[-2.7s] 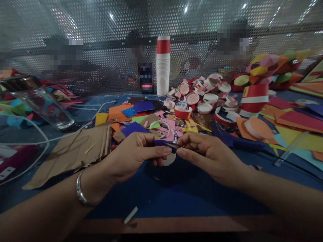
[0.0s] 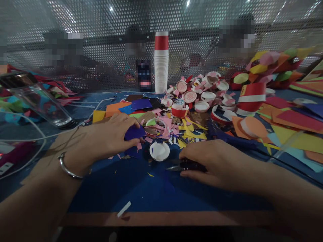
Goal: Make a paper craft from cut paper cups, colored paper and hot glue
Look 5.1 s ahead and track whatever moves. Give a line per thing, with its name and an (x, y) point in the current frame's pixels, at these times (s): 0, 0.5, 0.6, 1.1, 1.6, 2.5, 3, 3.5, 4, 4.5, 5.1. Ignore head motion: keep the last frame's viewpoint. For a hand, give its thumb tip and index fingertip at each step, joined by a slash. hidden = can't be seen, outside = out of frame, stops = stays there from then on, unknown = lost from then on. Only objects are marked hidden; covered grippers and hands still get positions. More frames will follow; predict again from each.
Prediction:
dark blue paper sheet: (134, 133) (129, 127) (130, 126) (119, 128) (112, 127) stops
small brown cardboard scrap: (147, 117) (147, 117) (147, 117) (147, 117) (141, 120) hidden hidden (131, 112) stops
left hand: (142, 140)/(139, 130) (132, 124)/(130, 119) (137, 126)/(135, 114) (114, 118)/(115, 113) (136, 126)/(132, 121) (145, 133)/(147, 129) (145, 132)/(144, 130) (145, 137)/(145, 137) (152, 120)/(153, 119) (152, 125)/(158, 125) unknown

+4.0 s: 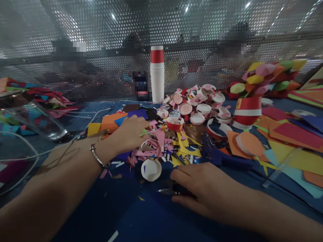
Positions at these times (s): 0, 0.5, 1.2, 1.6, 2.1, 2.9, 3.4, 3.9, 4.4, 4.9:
pink paper scraps: hidden hidden hidden hidden hidden (157, 134) (144, 119) (120, 140) (121, 164) hidden
left hand: (147, 135)/(149, 132) (147, 140)/(154, 139) unknown

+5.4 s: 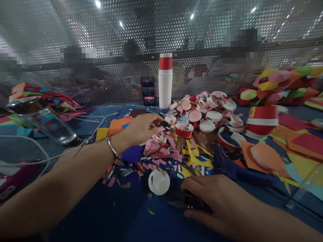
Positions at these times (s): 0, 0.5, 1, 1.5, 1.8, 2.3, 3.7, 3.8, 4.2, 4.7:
thread snips: (192, 203) (192, 203) (192, 201) (190, 201) (192, 202) (198, 178) (184, 178) stops
black paper sheet: hidden (154, 113) (148, 103) (140, 89) (133, 77) (129, 161) (156, 186) (156, 186) (157, 185) (157, 190)
left hand: (155, 128)/(162, 124) (140, 114)/(139, 114) unknown
right hand: (191, 207)/(189, 202) (190, 209)/(190, 204) (189, 211)/(190, 203) (187, 211)/(188, 201) (190, 210)/(191, 203) (192, 190)/(191, 181) (182, 182)/(187, 188) (182, 182)/(188, 188) (184, 181)/(187, 186) (183, 182)/(190, 189)

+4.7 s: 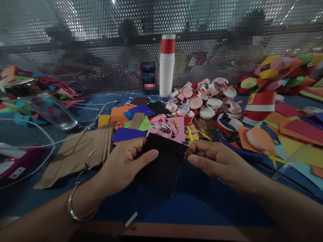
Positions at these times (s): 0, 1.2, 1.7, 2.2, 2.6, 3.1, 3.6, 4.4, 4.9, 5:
thread snips: (185, 154) (182, 159) (179, 158) (180, 150) (180, 150) (187, 146) (187, 138) (185, 144) stops
black paper sheet: (161, 165) (175, 185) (182, 197) (125, 175) stops
black paper strip: hidden hidden hidden (174, 145) (174, 148) (178, 146) (168, 133) (169, 137) (175, 143) (176, 144)
left hand: (162, 151)/(163, 150) (176, 166)/(173, 170) (188, 176)/(178, 180) (129, 142)/(129, 131) (174, 153)/(179, 129) (173, 144)/(179, 136) (173, 138)/(171, 136) (172, 142)/(178, 130) (176, 150)/(183, 132) (177, 151)/(185, 130)
right hand: (185, 156)/(190, 164) (178, 167)/(183, 168) (174, 164)/(186, 172) (180, 151)/(187, 161) (179, 151)/(188, 161) (186, 146)/(189, 153) (186, 141)/(187, 145) (185, 145)/(184, 150) (185, 147)/(188, 155) (185, 147)/(188, 155)

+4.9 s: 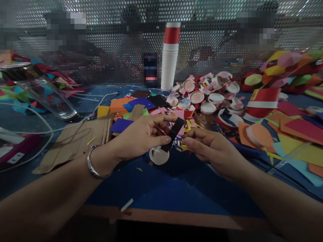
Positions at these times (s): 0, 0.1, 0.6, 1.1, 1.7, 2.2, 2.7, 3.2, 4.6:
thread snips: (182, 137) (182, 137) (183, 139) (184, 139) (183, 139) (183, 138) (189, 147) stops
black paper strip: (173, 134) (174, 135) (175, 134) (172, 140) (161, 153) (159, 155) (161, 155) (162, 152) (163, 146)
left hand: (173, 142)/(181, 124) (174, 142)/(184, 122) (177, 141)/(186, 119) (175, 142)/(183, 118) (165, 153)/(174, 142) (159, 142)/(163, 142) (159, 154)/(158, 151) (158, 151)/(161, 150) (160, 143)/(159, 144)
right hand: (183, 138)/(185, 147) (183, 138)/(185, 147) (182, 139)/(186, 149) (183, 140)/(188, 150) (180, 138)/(183, 146) (180, 140)/(184, 144) (182, 151)/(190, 152) (185, 154)/(189, 152) (185, 152)/(192, 151)

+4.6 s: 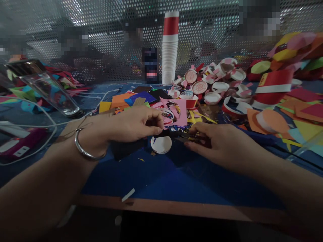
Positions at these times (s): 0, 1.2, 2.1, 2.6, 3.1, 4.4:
thread snips: (192, 137) (182, 163) (193, 161) stops
black paper strip: (164, 134) (167, 113) (170, 120) (171, 120) (176, 125) (176, 127)
blue hot glue gun: (255, 138) (255, 138) (245, 133) (260, 116) hidden (240, 137)
left hand: (161, 131)/(160, 133) (168, 119)/(165, 112) (172, 123)/(168, 119) (166, 120)/(166, 117) (171, 126)/(170, 121) (175, 129)/(175, 123)
right hand: (188, 141)/(195, 141) (175, 170)/(176, 162) (246, 135)/(238, 125) (242, 126)/(249, 126) unknown

